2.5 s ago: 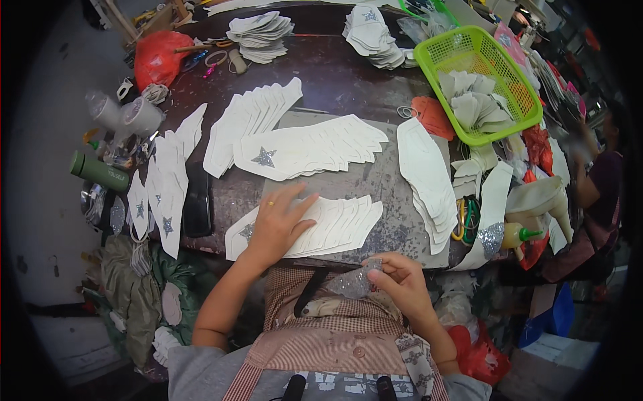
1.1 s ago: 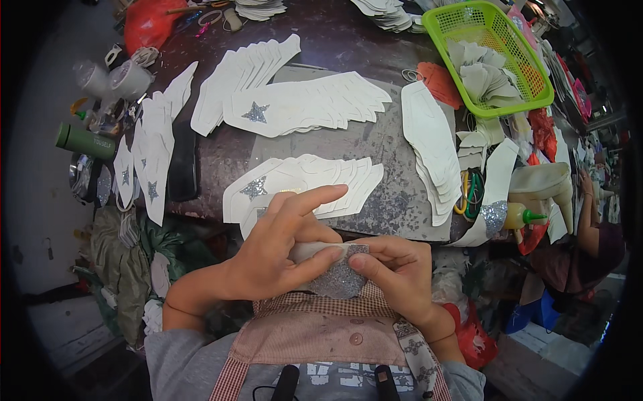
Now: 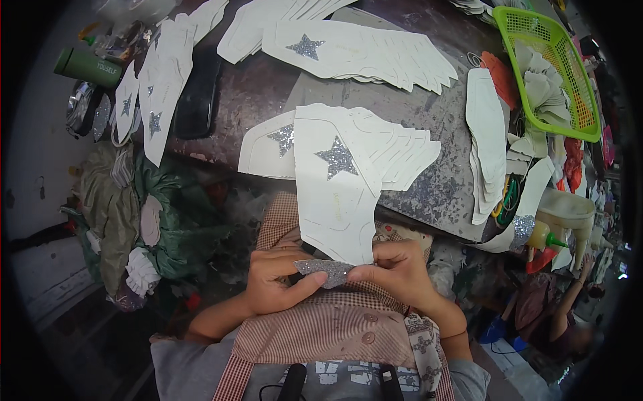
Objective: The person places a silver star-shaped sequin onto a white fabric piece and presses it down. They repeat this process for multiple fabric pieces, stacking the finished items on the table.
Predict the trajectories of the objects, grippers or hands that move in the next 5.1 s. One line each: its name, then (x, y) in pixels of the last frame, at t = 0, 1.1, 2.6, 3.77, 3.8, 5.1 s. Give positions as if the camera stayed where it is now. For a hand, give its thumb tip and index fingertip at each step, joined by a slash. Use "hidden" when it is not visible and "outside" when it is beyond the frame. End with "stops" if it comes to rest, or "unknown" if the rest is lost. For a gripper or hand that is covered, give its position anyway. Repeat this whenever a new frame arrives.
silver glitter heel patch: (325, 272) (339, 271) (393, 254) (382, 283) (382, 284) (416, 284)
white panel with silver star: (337, 185) (351, 189) (358, 235) (348, 239) (346, 240) hidden
plain white fabric panel: (485, 122) (485, 122) (484, 123) (446, 219) (446, 220) (431, 209)
left hand: (321, 276)/(320, 267) (332, 266)/(324, 276) (357, 266)/(369, 255) (355, 274)/(357, 235) (354, 276)/(358, 241) (385, 286)/(392, 258)
right hand: (351, 276)/(348, 267) (351, 272)/(342, 256) (486, 152)/(505, 142) (395, 257)/(413, 239) (396, 259)/(413, 241) (406, 294)/(412, 278)

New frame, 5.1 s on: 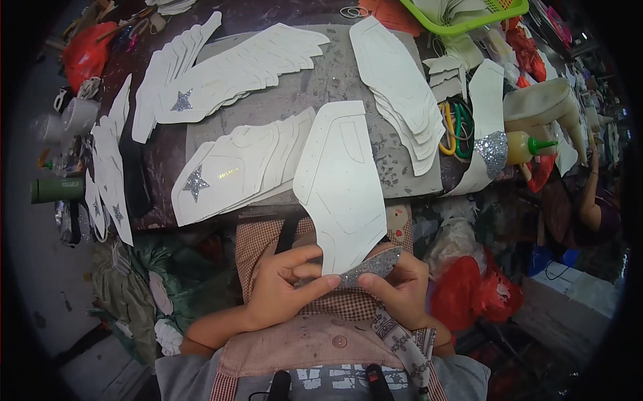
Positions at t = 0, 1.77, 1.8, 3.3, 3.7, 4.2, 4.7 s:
silver glitter heel patch: (370, 268) hidden hidden (411, 247) (443, 219) (495, 147) (501, 151)
plain white fabric panel: (342, 185) (337, 208) (343, 208) (408, 144) (399, 111) (489, 96) (493, 99)
left hand: (333, 282)/(335, 250) (346, 271)/(339, 232) (339, 271)/(339, 229) (399, 201)/(401, 172) (432, 171)/(410, 117) (474, 94)/(440, 17) (240, 178)/(200, 115)
right hand: (360, 282)/(361, 263) (379, 269)/(385, 263) (375, 269)/(384, 258) (405, 306)/(414, 279) (422, 250)/(428, 224) (487, 176)/(498, 169) (453, 83)/(455, 70)

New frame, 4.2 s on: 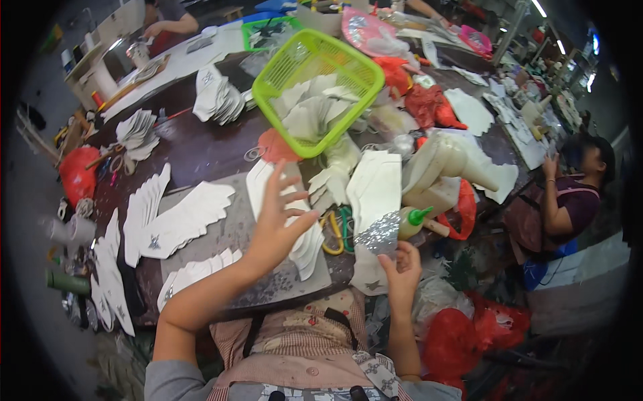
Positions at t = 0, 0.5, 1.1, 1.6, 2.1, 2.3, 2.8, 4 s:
silver glitter heel patch: hidden hidden (338, 163) (247, 291) (245, 300) (241, 303) (256, 321) (221, 337)
white panel with silver star: (183, 283) (183, 283) (183, 283) (183, 283) (183, 283) (183, 283) (175, 292) (195, 327)
left hand: (314, 216)/(283, 163) (185, 294)/(162, 262) (235, 304)/(234, 284) (249, 293)/(253, 275) (239, 313)/(247, 301) (235, 318)/(239, 299) (204, 291)/(195, 271) (212, 325)/(198, 291)
right hand: (385, 257)/(397, 246) (322, 200)/(319, 190) (348, 179)/(342, 164) (261, 295)/(263, 288) (264, 308)/(260, 307) (261, 305)/(256, 305) (263, 317)/(261, 310) (230, 329)/(225, 312)

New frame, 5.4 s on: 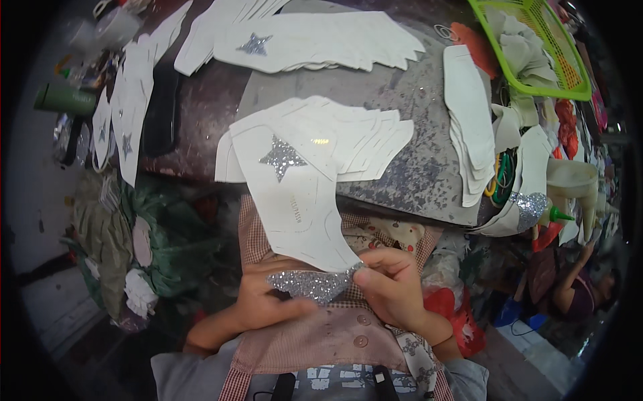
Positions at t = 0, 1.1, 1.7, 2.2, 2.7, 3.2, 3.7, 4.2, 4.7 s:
silver glitter heel patch: (314, 284) (311, 279) (323, 288) (322, 291) (372, 248) (384, 284) (381, 280) (377, 291) (402, 239)
white panel with silver star: (291, 190) (298, 196) (313, 205) (268, 241) (323, 240) (339, 242) (330, 239) (333, 242) hidden
plain white fabric panel: (468, 105) (468, 105) (468, 105) (468, 105) (464, 100) (467, 110) (430, 205) (429, 218) (408, 154)
left hand: (320, 300)/(313, 277) (311, 278)/(311, 273) (317, 271)/(321, 266) (275, 342)/(272, 299) (341, 263)/(346, 239) (340, 288)/(355, 280) (349, 276)/(354, 219) (350, 282)/(351, 271) (371, 249)/(377, 238)
right hand: (359, 276)/(350, 261) (322, 272)/(314, 257) (335, 280)/(325, 265) (334, 302)/(325, 285) (471, 145)/(491, 128) (478, 146)/(468, 140) (382, 240)/(388, 235) (382, 257)/(390, 245) (422, 245)/(414, 232)

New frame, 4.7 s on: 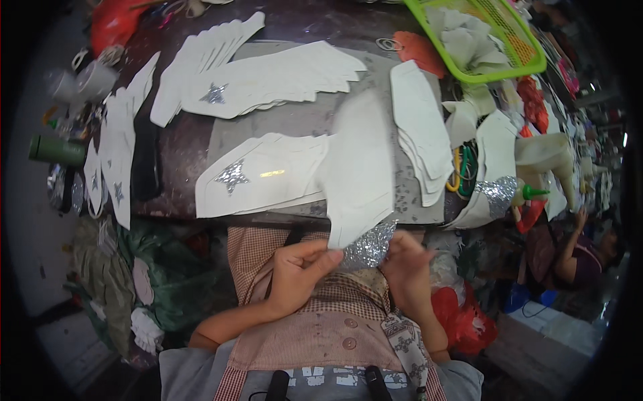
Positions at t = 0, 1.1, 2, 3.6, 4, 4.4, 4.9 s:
silver glitter heel patch: (368, 247) (365, 277) (410, 292) (499, 198) stops
plain white fabric panel: (360, 170) (342, 213) (407, 203) (498, 147) stops
silver glitter heel patch: hidden hidden hidden (397, 199) (344, 218) (339, 236) (341, 276)
left hand: (339, 259)/(345, 250) (357, 281)/(357, 253) (405, 272)/(415, 211) (363, 234)/(363, 182) (330, 211)/(340, 200) (336, 248)/(344, 227) (316, 173)/(314, 143)
right hand: (386, 249)/(379, 239) (362, 289)/(370, 286) (456, 275)/(456, 272) (413, 196)/(412, 162) (364, 222)/(359, 228) (373, 231)/(364, 228) (356, 265)/(352, 257)

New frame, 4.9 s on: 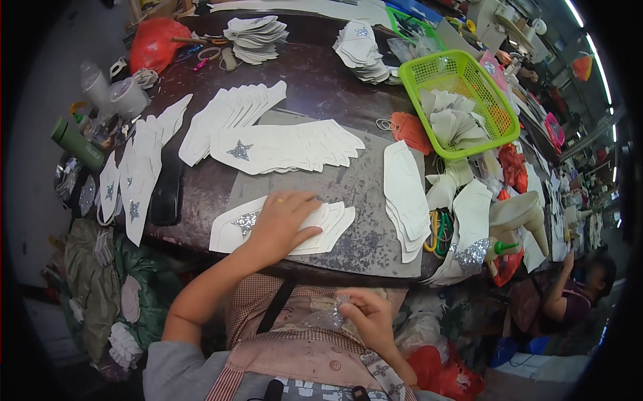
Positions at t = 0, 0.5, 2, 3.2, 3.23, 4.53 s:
silver glitter heel patch: (330, 315) (333, 307) (321, 318) (284, 300) (283, 300) (297, 316)
white panel with silver star: (263, 225) (286, 276) (265, 269) (289, 238) (289, 238) (300, 251)
left hand: (316, 230)/(317, 205) (314, 272)/(319, 237) (318, 306)/(329, 261) (284, 299)/(284, 296) (284, 299)/(284, 296) (294, 300)/(298, 295)
right hand: (344, 306)/(340, 300) (349, 298)/(348, 269) (337, 310)/(330, 295) (305, 301)/(301, 295) (304, 300)/(299, 294) (308, 307)/(298, 295)

